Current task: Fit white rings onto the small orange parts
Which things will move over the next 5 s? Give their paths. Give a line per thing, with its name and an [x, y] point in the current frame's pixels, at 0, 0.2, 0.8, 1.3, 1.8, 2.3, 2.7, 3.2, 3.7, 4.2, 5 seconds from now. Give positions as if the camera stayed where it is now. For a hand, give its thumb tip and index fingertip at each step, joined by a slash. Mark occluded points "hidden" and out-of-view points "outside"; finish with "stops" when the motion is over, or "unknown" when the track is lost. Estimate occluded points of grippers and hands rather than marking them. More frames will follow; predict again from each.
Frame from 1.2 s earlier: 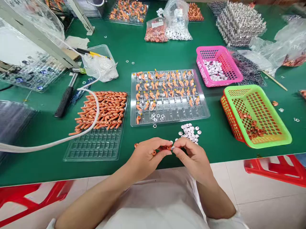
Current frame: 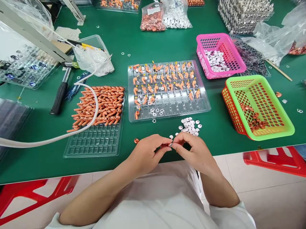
small orange earbud-shaped part: [170, 145] [170, 145] [168, 147] [165, 150] [167, 152] [167, 149] [166, 148] [162, 149] [167, 146] [167, 149] [165, 163]
left hand: [169, 146]/[173, 144] [168, 145]/[173, 144] [165, 147]/[172, 147] [161, 150]/[169, 150] [164, 149]/[168, 147] [164, 147]/[164, 144] [164, 146]/[164, 145] [158, 148]/[159, 149] [165, 146]/[168, 140] [163, 150]/[170, 145] [167, 162]/[174, 159]
right hand: [174, 144]/[175, 149] [173, 143]/[174, 148] [170, 145]/[172, 148] [167, 148]/[169, 151] [165, 144]/[169, 147] [170, 149]/[168, 146] [169, 146]/[168, 145] [165, 150]/[163, 150] [171, 145]/[169, 143] [172, 148]/[167, 150] [170, 160]/[165, 164]

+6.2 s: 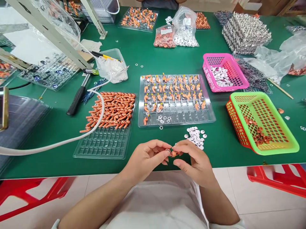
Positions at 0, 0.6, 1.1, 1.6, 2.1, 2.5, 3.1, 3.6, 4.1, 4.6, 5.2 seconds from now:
small orange earbud-shaped part: [174, 153] [175, 154] [172, 153] [178, 154] [175, 161] [176, 156] [176, 156] [179, 152] [180, 145] [180, 148] [179, 149]
left hand: [172, 153]/[173, 150] [175, 153]/[174, 152] [171, 151]/[171, 152] [174, 154]/[176, 154] [176, 163]/[177, 159] [179, 154]/[176, 152] [179, 153]/[181, 153] [181, 154]/[181, 150] [182, 150]/[179, 146] [180, 148]/[178, 147] [178, 153]/[180, 149]
right hand: [174, 160]/[172, 151] [178, 156]/[175, 152] [175, 155]/[173, 150] [182, 153]/[178, 151] [177, 156]/[178, 151] [179, 152]/[180, 149] [184, 160]/[172, 158] [184, 153]/[180, 151] [186, 152]/[183, 150] [183, 151]/[181, 151] [182, 151]/[181, 153]

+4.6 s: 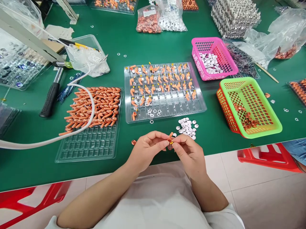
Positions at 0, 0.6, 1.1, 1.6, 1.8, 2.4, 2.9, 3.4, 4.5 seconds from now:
small orange earbud-shaped part: [171, 141] [170, 142] [168, 145] [168, 146] [169, 147] [166, 147] stops
left hand: [171, 141]/[169, 140] [169, 146]/[171, 142] [167, 144]/[170, 142] [167, 146]/[173, 142] [168, 147]/[174, 143] [166, 145]/[170, 144] [164, 147]/[169, 144] [163, 146]/[166, 143] [163, 148]/[166, 145]
right hand: [175, 144]/[172, 144] [173, 144]/[172, 146] [172, 148]/[172, 150] [174, 146]/[172, 149] [173, 146]/[173, 150] [171, 146]/[169, 148] [169, 145]/[168, 149] [166, 144]/[165, 148] [168, 145]/[166, 144]

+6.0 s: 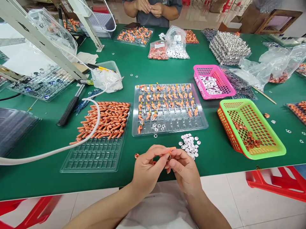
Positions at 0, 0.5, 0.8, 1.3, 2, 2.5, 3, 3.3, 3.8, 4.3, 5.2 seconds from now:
small orange earbud-shaped part: [170, 155] [172, 154] [171, 154] [172, 152] [171, 156] [171, 162] [171, 165] stops
left hand: [169, 155]/[172, 153] [170, 156]/[172, 154] [169, 155]/[172, 152] [167, 157]/[176, 152] [167, 163]/[178, 156] [166, 163]/[175, 160] [167, 164]/[172, 164] [165, 164]/[172, 165] [164, 168]/[172, 167] stops
right hand: [171, 161]/[171, 157] [173, 161]/[173, 159] [173, 161]/[171, 156] [174, 160]/[171, 152] [172, 161]/[172, 156] [174, 166]/[175, 159] [174, 166]/[171, 161] [173, 167]/[172, 161] [172, 169]/[172, 163] [172, 171]/[172, 165] [172, 169]/[170, 163]

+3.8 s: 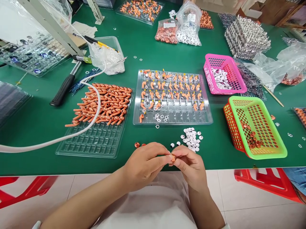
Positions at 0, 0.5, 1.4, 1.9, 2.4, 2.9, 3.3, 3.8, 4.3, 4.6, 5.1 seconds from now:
left hand: [166, 160]/[175, 160] [165, 160]/[174, 161] [165, 159]/[175, 160] [164, 160]/[172, 160] [165, 157]/[172, 150] [174, 161]/[168, 165] [173, 161]/[170, 165] [174, 162]/[169, 160] [171, 158]/[172, 158] [171, 162]/[177, 163] [169, 164]/[177, 162]

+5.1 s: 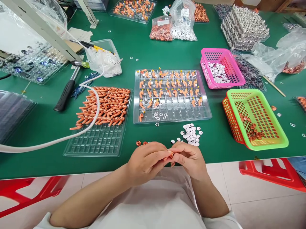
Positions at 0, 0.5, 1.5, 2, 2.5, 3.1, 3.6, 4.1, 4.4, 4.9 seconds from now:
small orange earbud-shaped part: [171, 155] [172, 155] [172, 156] [170, 154] [171, 157] [170, 159] [171, 151] [173, 148] [171, 149] [160, 152]
left hand: [169, 158]/[176, 156] [166, 157]/[177, 155] [167, 160]/[175, 156] [173, 168]/[177, 150] [174, 167]/[178, 151] [174, 169]/[178, 154] [176, 162]/[176, 144] [171, 153]/[175, 154] [172, 155]/[167, 154] [158, 156]/[158, 155]
right hand: [172, 158]/[171, 153] [173, 158]/[171, 153] [174, 158]/[167, 157] [171, 160]/[168, 156] [172, 162]/[170, 160] [172, 165]/[169, 162] [175, 154]/[173, 154] [175, 147]/[174, 154] [181, 150]/[174, 150] [164, 158]/[159, 148]

